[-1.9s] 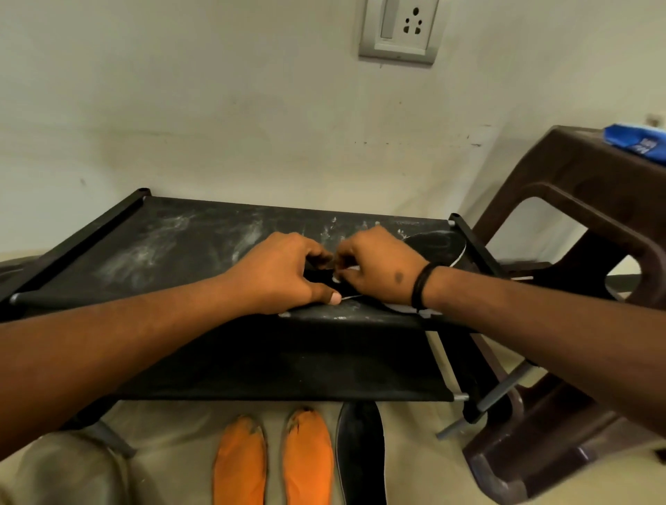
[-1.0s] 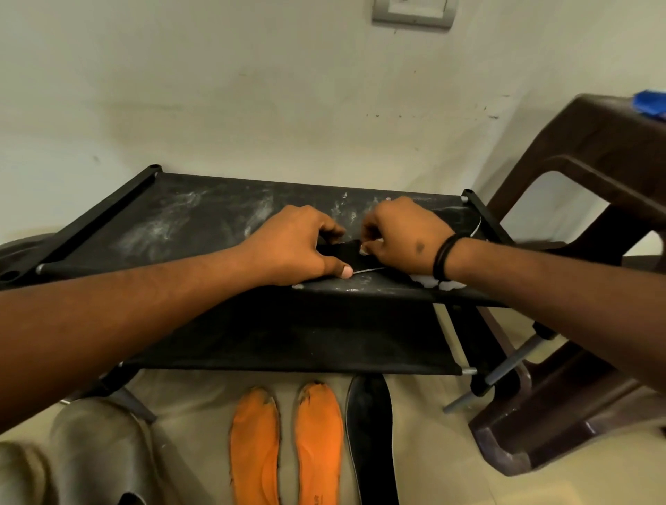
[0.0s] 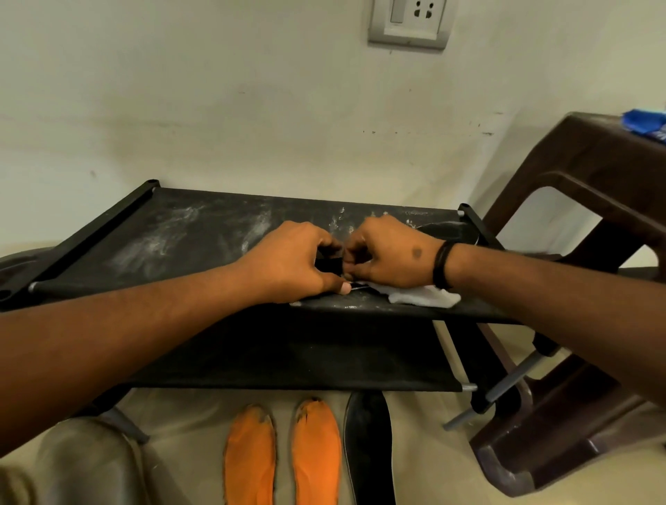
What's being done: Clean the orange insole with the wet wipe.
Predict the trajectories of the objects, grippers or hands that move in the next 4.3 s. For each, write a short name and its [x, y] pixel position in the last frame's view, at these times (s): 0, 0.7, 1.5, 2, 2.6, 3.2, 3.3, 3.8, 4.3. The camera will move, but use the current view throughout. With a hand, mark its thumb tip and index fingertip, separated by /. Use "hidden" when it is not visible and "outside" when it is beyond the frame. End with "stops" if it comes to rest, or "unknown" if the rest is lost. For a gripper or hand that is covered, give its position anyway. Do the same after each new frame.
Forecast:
black insole: [333, 266] [370, 262] [380, 265] [375, 267] [348, 264] [366, 265] [352, 265] [363, 271] [365, 265]
white wet wipe: [418, 296] [442, 314] [441, 315] [442, 315] [440, 315] [441, 294] [438, 309] [438, 300] [447, 298]
left hand: [351, 286]/[344, 249] [383, 282]/[361, 247] [380, 281]/[365, 252] [380, 284]/[360, 256] [377, 286]/[345, 273] [379, 288]/[338, 272] [376, 289]/[335, 275] [383, 288]/[336, 275] [378, 282]/[343, 269]
right hand: [352, 272]/[359, 279] [395, 248]/[395, 255] [407, 250]/[411, 260] [389, 259]/[391, 268] [363, 260]/[364, 263] [366, 244]/[367, 248] [346, 263]/[345, 268] [366, 245]/[367, 250] [380, 246]/[377, 251]

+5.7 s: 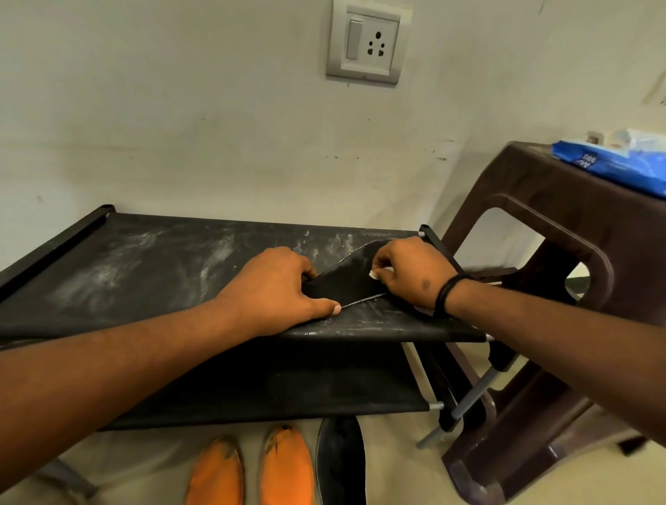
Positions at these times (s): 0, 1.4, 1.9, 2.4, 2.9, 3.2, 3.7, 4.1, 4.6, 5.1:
black insole: [338, 284] [330, 285] [332, 281] [324, 276] [326, 287] [321, 287] [319, 286] [310, 285] [320, 285] [309, 287]
white wet wipe: [375, 275] [336, 264] [410, 286] [478, 308] [447, 320] [438, 313] [345, 283] [374, 291] [412, 301] [405, 275]
left hand: [342, 301]/[323, 274] [340, 302]/[312, 292] [337, 301]/[312, 283] [349, 289]/[336, 258] [344, 306]/[332, 267] [344, 307]/[328, 269] [344, 308]/[321, 284] [343, 307]/[304, 292] [348, 307]/[299, 293] [343, 310]/[291, 294]
right hand: [370, 270]/[371, 277] [336, 260]/[336, 263] [348, 225]/[347, 231] [392, 264]/[394, 273] [365, 274]/[366, 281] [367, 268]/[369, 276] [340, 283]/[342, 289] [329, 283]/[329, 289] [342, 255]/[346, 260] [318, 276]/[318, 282]

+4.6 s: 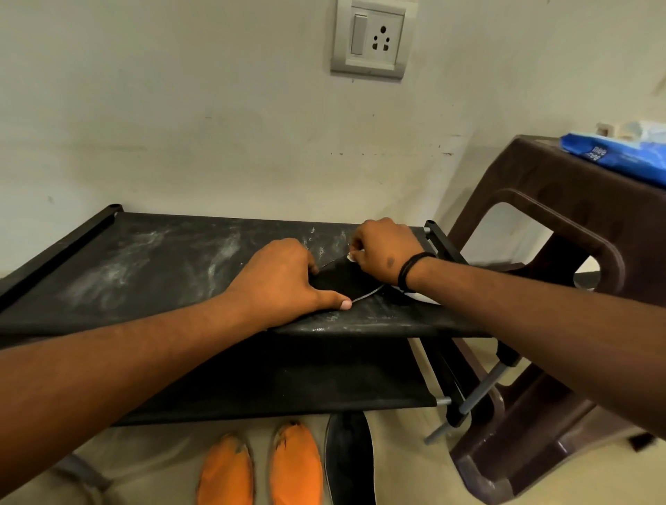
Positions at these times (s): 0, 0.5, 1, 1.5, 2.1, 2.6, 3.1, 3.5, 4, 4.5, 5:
white wet wipe: [418, 297] [412, 271] [338, 259] [407, 269] [413, 291] [458, 287] [384, 282] [383, 285] [431, 312] [419, 303] [416, 299]
left hand: [356, 303]/[306, 290] [350, 306]/[298, 291] [353, 303]/[298, 289] [348, 306]/[294, 294] [351, 303]/[313, 274] [353, 296]/[343, 261] [362, 310]/[344, 271] [362, 310]/[343, 274] [365, 312]/[330, 287] [368, 312]/[316, 295] [364, 310]/[300, 297]
right hand: [349, 251]/[352, 256] [324, 273]/[325, 279] [337, 255]/[339, 259] [321, 274]/[319, 282] [354, 271]/[357, 279] [401, 239]/[401, 243] [379, 278]/[381, 285] [377, 279]/[380, 289] [353, 292]/[354, 302] [353, 266]/[355, 273] [342, 266]/[346, 270]

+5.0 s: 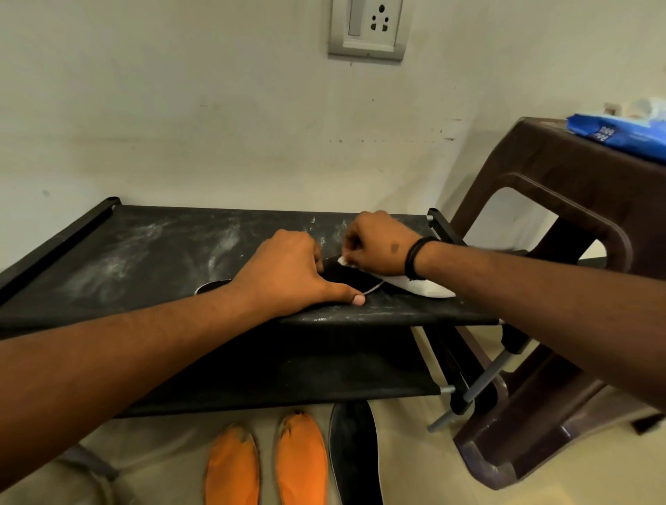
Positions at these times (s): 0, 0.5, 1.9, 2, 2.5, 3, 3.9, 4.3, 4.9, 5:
white wet wipe: [418, 286] [412, 286] [417, 284] [418, 288] [415, 287] [428, 293] [428, 288] [424, 276] [319, 265] [322, 263]
right hand: [343, 255]/[347, 259] [331, 255]/[337, 262] [349, 252]/[351, 255] [348, 260]/[350, 265] [364, 262]/[367, 268] [381, 258]/[383, 265] [391, 249]/[393, 258] [383, 240]/[380, 245] [324, 256]/[324, 260] [326, 255]/[326, 258]

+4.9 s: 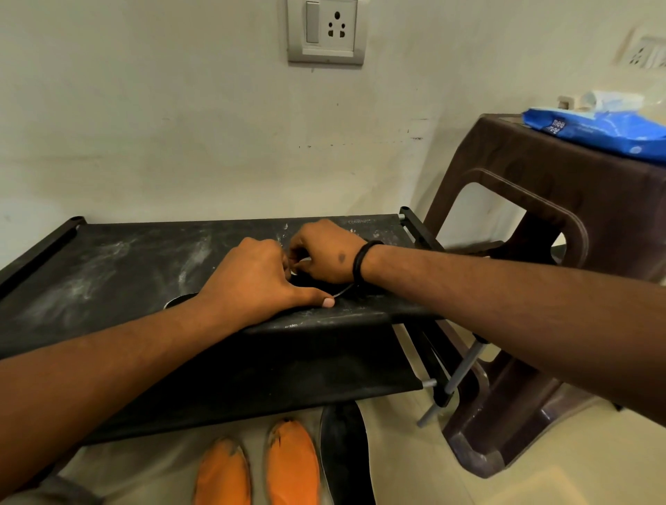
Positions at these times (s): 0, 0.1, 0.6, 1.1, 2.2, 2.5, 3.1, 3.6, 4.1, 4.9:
black insole: [302, 281] [304, 280] [304, 275] [301, 280] [305, 267] [307, 260] [386, 285] outside [405, 498] [411, 482]
white wet wipe: [295, 272] [298, 269] [414, 274] [379, 242] [360, 271] [395, 255] [464, 342] outside outside outside
left hand: [334, 301]/[272, 291] [333, 301]/[271, 292] [335, 301]/[268, 296] [334, 300]/[273, 290] [350, 304]/[291, 277] [320, 279]/[293, 279] [386, 282]/[389, 270] outside/[378, 504] outside/[390, 488] outside/[400, 504]
right hand: [299, 262]/[299, 266] [301, 261]/[301, 264] [365, 244]/[371, 248] [297, 259]/[300, 268] [341, 251]/[343, 259] [364, 212]/[366, 220] [452, 239]/[458, 260] outside outside outside/[449, 504]

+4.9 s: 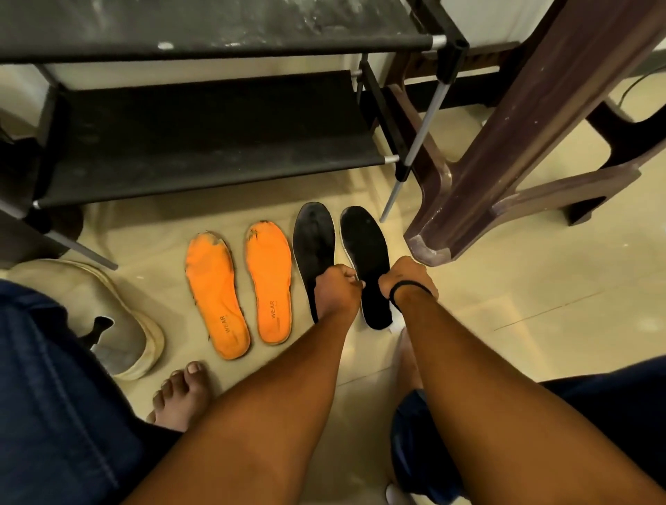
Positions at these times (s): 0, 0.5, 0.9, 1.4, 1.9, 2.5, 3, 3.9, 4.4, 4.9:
white wet wipe: [396, 324] [371, 304] [300, 343] [306, 342] [279, 273] outside [370, 22] [375, 62] stops
orange insole: [270, 281] [270, 281] [270, 281] [274, 271] [240, 254] outside [234, 43] [263, 39] stops
left hand: [363, 283]/[357, 277] [351, 286]/[346, 285] [268, 309]/[257, 299] [267, 304]/[259, 300] [226, 192]/[227, 182] outside outside [266, 36]/[265, 14] [264, 31]/[263, 18] [263, 30]/[263, 14]
right hand: [385, 280]/[395, 277] [357, 279]/[361, 280] [296, 304]/[296, 305] [291, 301]/[297, 296] [243, 245]/[242, 231] outside outside outside/[335, 11] [334, 7]/[337, 14] [330, 2]/[333, 12]

